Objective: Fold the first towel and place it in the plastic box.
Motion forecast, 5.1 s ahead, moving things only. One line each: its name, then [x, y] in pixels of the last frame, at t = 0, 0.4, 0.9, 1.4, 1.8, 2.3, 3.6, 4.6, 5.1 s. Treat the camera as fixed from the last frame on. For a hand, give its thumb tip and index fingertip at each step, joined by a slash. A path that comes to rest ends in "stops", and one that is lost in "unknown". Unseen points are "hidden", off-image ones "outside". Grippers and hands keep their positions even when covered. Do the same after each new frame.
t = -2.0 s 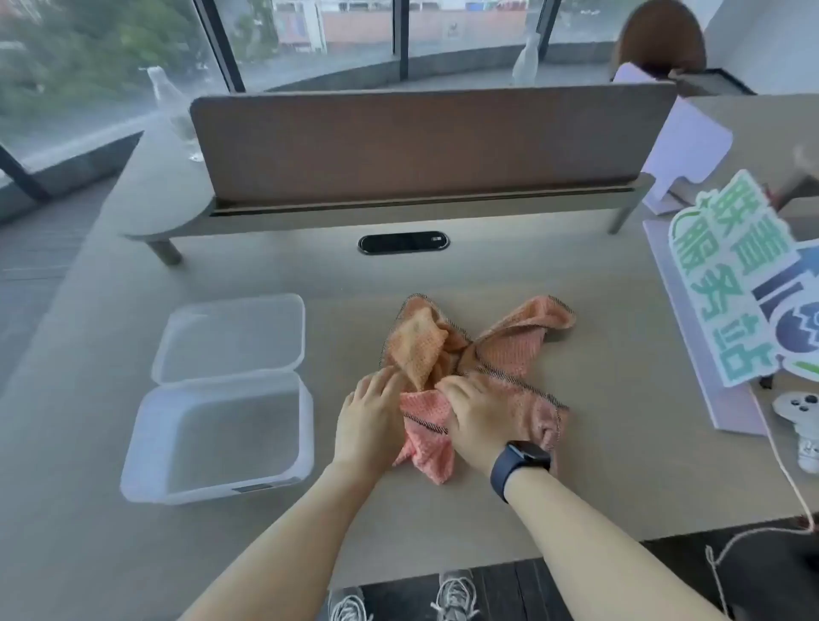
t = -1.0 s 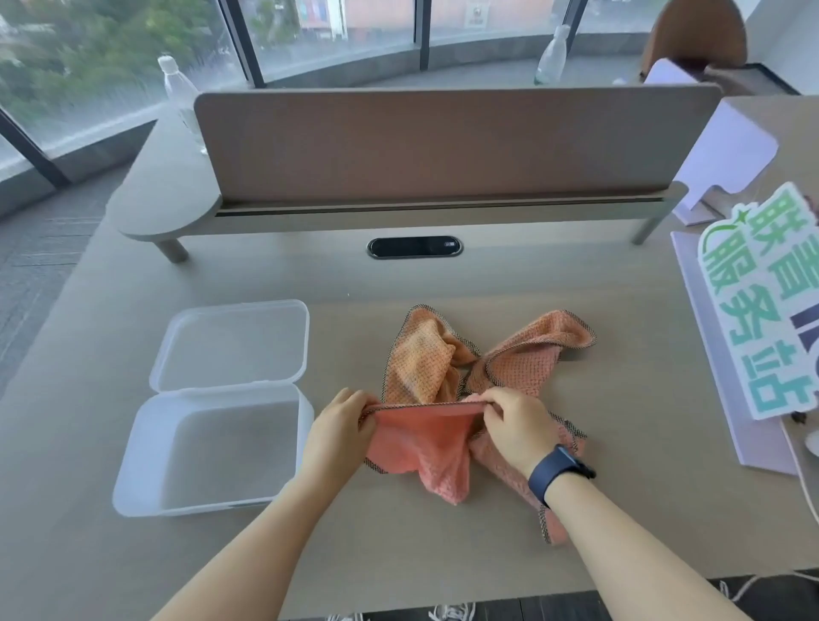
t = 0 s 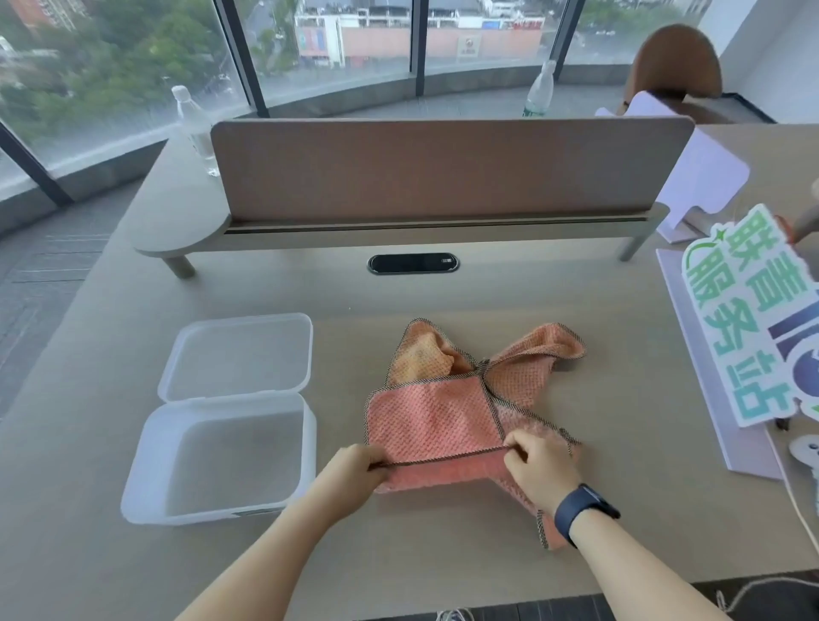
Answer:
coral pink towel: [435, 433] [434, 418] [430, 417] [430, 417] [435, 413] [414, 439] [412, 430] [413, 399] [417, 399]
left hand: [381, 472]/[381, 482] [377, 411]/[373, 425] [372, 396]/[365, 412] [378, 395]/[379, 391] [379, 421]/[377, 421] [386, 476]/[372, 489] [385, 521]/[392, 497] [383, 377]/[382, 395] [391, 374]/[380, 393]
right hand: [511, 456]/[508, 461] [491, 382]/[484, 382] [483, 376]/[484, 381] [480, 383]/[482, 382] [484, 365]/[485, 367] [397, 365]/[395, 360] [447, 506]/[441, 498] [436, 367]/[431, 361] [445, 364]/[442, 368]

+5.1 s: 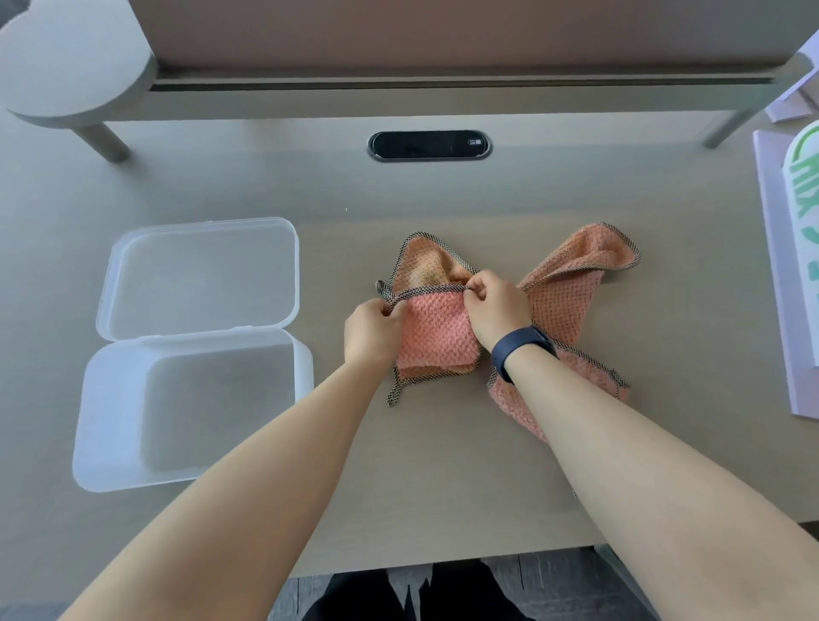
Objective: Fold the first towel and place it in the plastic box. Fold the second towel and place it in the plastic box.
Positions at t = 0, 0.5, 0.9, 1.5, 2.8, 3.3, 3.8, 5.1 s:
coral pink towel: [435, 330] [437, 331] [424, 329] [186, 392] [198, 426] [216, 425] stops
orange towel: [427, 262] [427, 262] [427, 262] [427, 262] [427, 262] [427, 262] [437, 306] [427, 264]
left hand: [403, 299]/[389, 324] [406, 307]/[394, 317] [388, 310]/[381, 313] [165, 338]/[148, 359] [187, 424]/[208, 404] [352, 368]/[357, 367] [401, 383]/[402, 372] [331, 235]/[342, 226]
right hand: [472, 288]/[468, 292] [461, 300]/[465, 301] [466, 302]/[471, 296] [268, 328]/[269, 325] [270, 405]/[258, 396] [436, 342]/[430, 344] [494, 340]/[471, 321] [520, 232]/[503, 226]

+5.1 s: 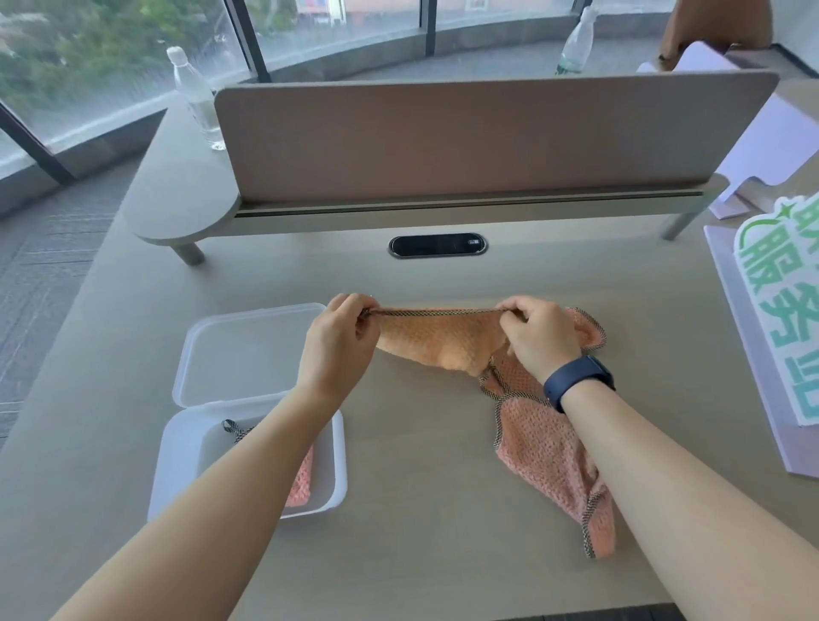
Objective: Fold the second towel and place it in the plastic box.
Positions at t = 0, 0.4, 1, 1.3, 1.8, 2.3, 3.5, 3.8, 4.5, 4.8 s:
orange towel: [439, 338] [436, 347] [434, 419] [433, 413] [433, 399] [441, 347] [440, 416] [441, 416] [420, 410] [412, 420]
left hand: [366, 317]/[374, 310] [368, 349]/[379, 339] [373, 466]/[374, 471] [364, 451]/[355, 454] [366, 401]/[366, 412] [361, 338]/[372, 340] [373, 386]/[369, 391] [385, 388]/[375, 384] [388, 462]/[400, 415] [405, 472]/[403, 449]
right hand: [509, 311]/[497, 308] [511, 345]/[501, 344] [499, 440]/[496, 448] [491, 414]/[486, 416] [494, 383]/[491, 387] [518, 325]/[514, 329] [490, 383]/[483, 376] [487, 389]/[493, 386] [421, 333]/[408, 329] [410, 349]/[389, 342]

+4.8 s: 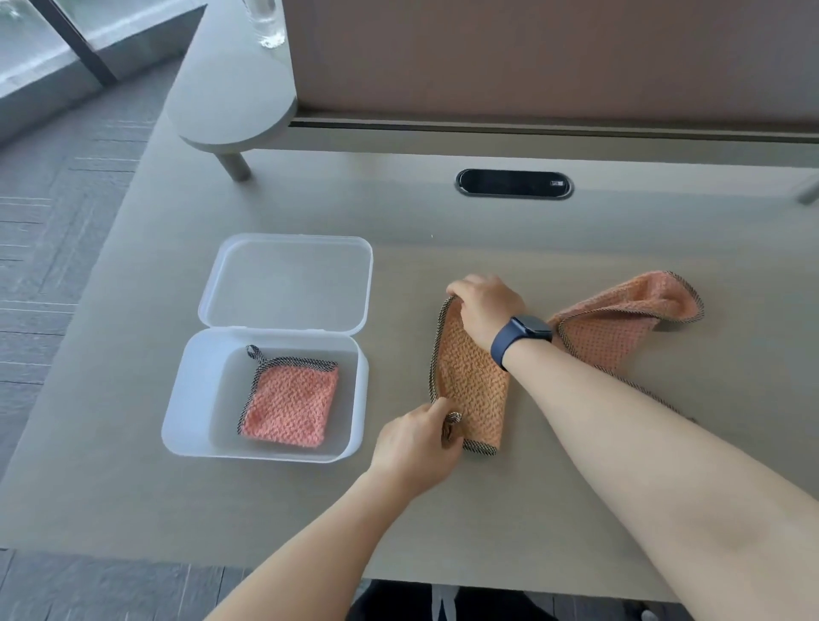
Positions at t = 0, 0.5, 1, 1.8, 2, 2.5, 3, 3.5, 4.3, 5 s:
orange towel: [468, 378] [472, 368] [473, 366] [483, 381] [483, 375] [481, 367] [479, 363] [478, 360] [279, 380] [280, 398]
left hand: [458, 433]/[457, 407] [433, 429]/[442, 411] [430, 442]/[441, 422] [451, 402]/[456, 404] [449, 356]/[445, 370] [440, 337]/[439, 351] [457, 359]/[433, 353] [448, 358]/[444, 362] [241, 365]/[219, 381] [252, 378]/[256, 374]
right hand: [474, 300]/[450, 290] [508, 376]/[486, 369] [504, 453]/[492, 433] [527, 398]/[524, 400] [523, 361]/[521, 369] [516, 333]/[521, 353] [505, 364]/[521, 371] [508, 364]/[529, 378] [317, 385]/[314, 373] [299, 404]/[296, 399]

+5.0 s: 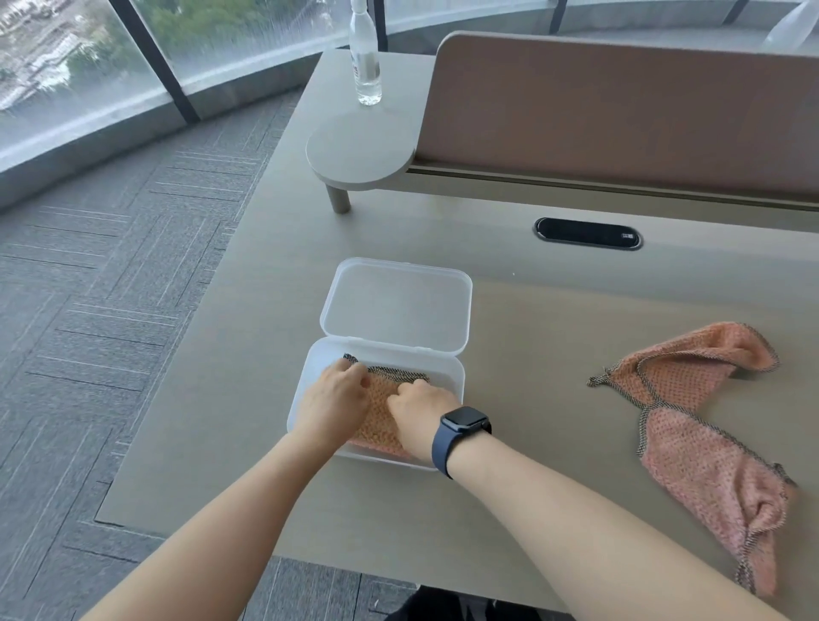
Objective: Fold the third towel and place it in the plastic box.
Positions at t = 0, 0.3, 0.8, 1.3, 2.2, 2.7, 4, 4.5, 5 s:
dusty pink towel: [714, 483] [714, 483] [714, 483] [662, 461] [670, 481] [648, 382] [563, 398] stops
left hand: [360, 387]/[363, 384] [370, 419]/[382, 393] [456, 381]/[463, 380] [636, 421]/[638, 417] [657, 427]/[666, 426] [601, 341]/[606, 336] [511, 371]/[511, 377] [511, 354]/[505, 361] [519, 364]/[509, 360]
right hand: [405, 414]/[400, 410] [419, 423]/[406, 410] [495, 369]/[495, 373] [736, 455]/[731, 444] [792, 494]/[787, 474] [787, 368]/[789, 365] [666, 387]/[667, 389] [649, 370]/[662, 383] [639, 371]/[646, 370]

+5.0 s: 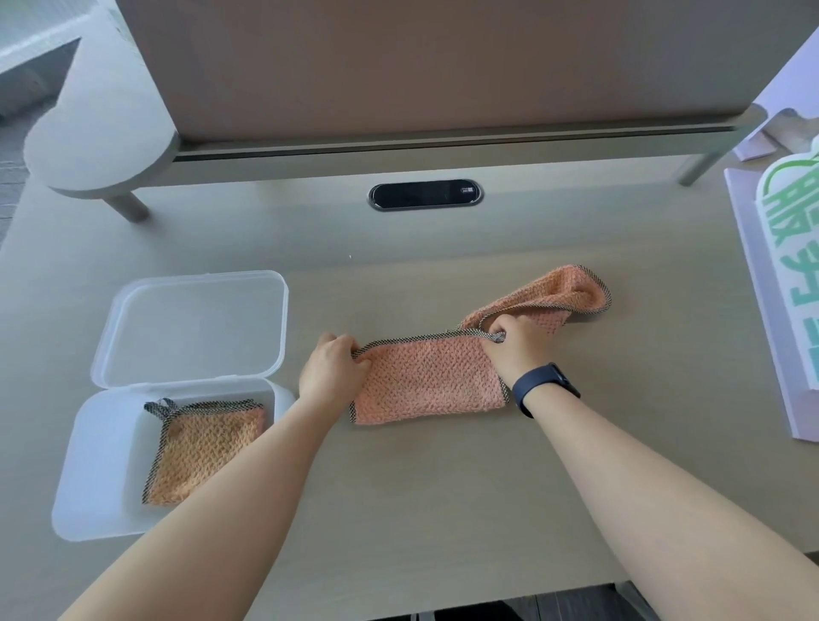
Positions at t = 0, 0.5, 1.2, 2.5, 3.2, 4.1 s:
dusty pink towel: [429, 378] [419, 396] [409, 394] [425, 391] [426, 373] [421, 371]
left hand: [363, 358]/[354, 355] [385, 445]/[399, 398] [383, 454]/[387, 417] [389, 447]/[393, 452] [381, 350]/[374, 377] [393, 371]/[383, 377]
right hand: [484, 337]/[491, 334] [427, 315]/[425, 312] [441, 387]/[421, 381] [479, 426]/[489, 434] [458, 336]/[464, 357] [453, 365]/[466, 374]

